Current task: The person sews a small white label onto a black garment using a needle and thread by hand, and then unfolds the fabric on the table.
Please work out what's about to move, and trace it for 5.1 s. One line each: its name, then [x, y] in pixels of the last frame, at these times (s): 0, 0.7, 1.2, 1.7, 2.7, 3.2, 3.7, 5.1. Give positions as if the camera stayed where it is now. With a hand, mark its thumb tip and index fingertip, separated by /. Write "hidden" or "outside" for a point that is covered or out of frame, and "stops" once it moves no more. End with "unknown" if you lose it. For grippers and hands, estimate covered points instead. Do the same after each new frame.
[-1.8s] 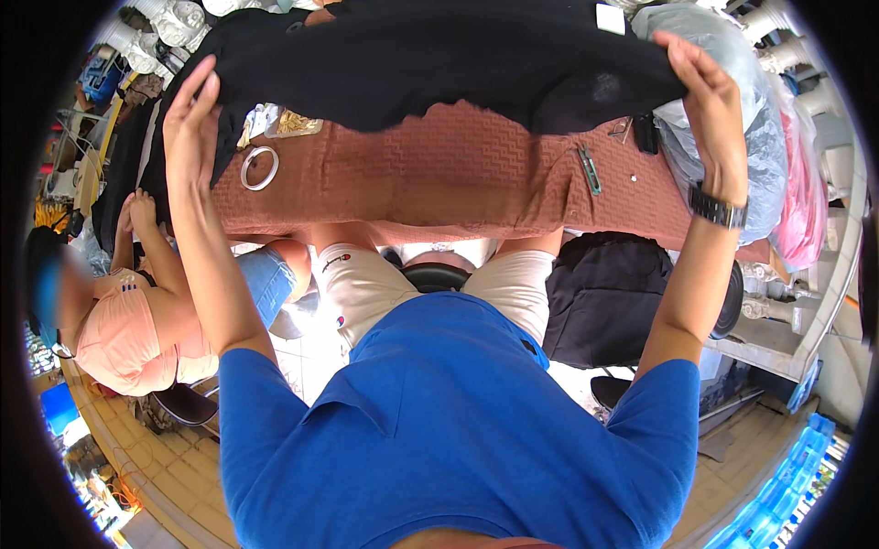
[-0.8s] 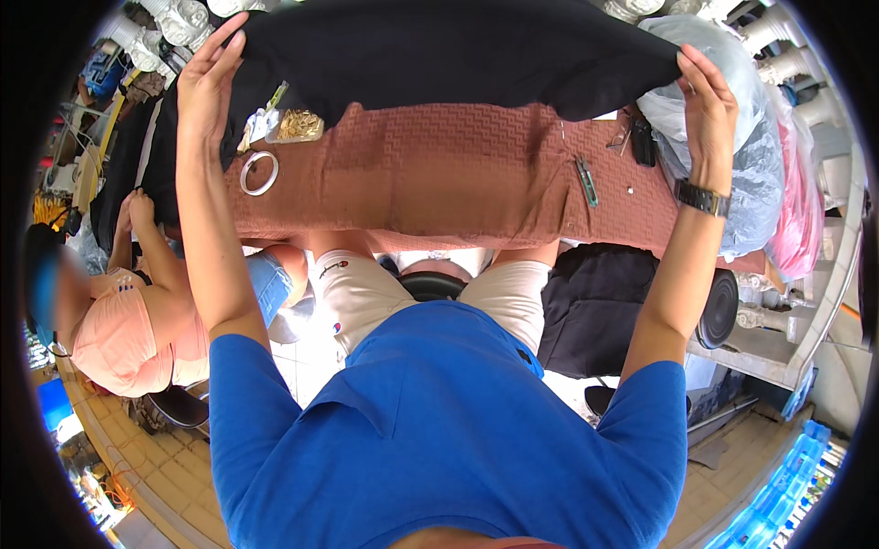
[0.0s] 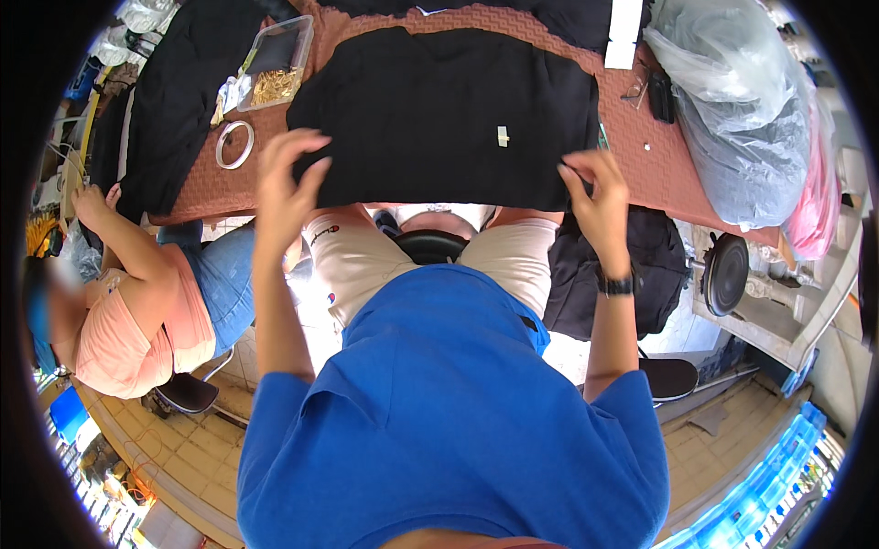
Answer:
small white label: [503, 136] [501, 137] [501, 136] [501, 138] [501, 142] [502, 140] [523, 134] hidden
left hand: [321, 161]/[321, 141] [490, 141]/[498, 115] [490, 140]/[499, 115] [489, 140]/[499, 115] [486, 149]/[493, 136] [490, 147]/[490, 138] [499, 140]/[497, 132] [376, 131]/[369, 128]
right hand: [567, 170]/[570, 160] [506, 129]/[507, 126] [509, 125]/[510, 124] [509, 131]/[510, 124] [513, 136]/[513, 134] [516, 142]/[518, 142] [530, 151]/[533, 137] [316, 52]/[335, 35]

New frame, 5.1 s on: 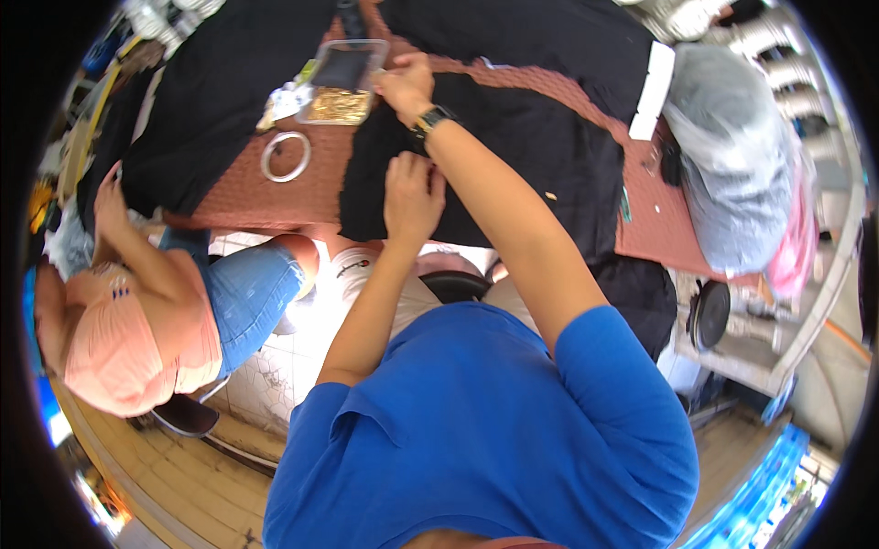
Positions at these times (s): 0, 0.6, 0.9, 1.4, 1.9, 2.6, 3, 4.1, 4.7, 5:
black garment: [501, 154] [501, 154] [501, 168] [477, 150] [408, 147] [443, 116] [460, 117] [580, 83] [585, 97] [607, 87]
left hand: [437, 171]/[430, 168] [438, 162]/[439, 150] [516, 209]/[521, 194] [465, 203]/[482, 191] [418, 118]/[446, 112] [388, 95]/[422, 90] [372, 85]/[411, 81] outside [344, 13]/outside [403, 1]/[414, 13]
right hand: [376, 77]/[397, 64] [603, 186]/[612, 181] [592, 205]/[596, 201] [456, 271]/[456, 259] [533, 104]/[537, 75] [634, 82]/[567, 71] [633, 119]/[588, 81] [786, 101]/[772, 90] [772, 117]/[758, 107] [784, 109]/[772, 99]

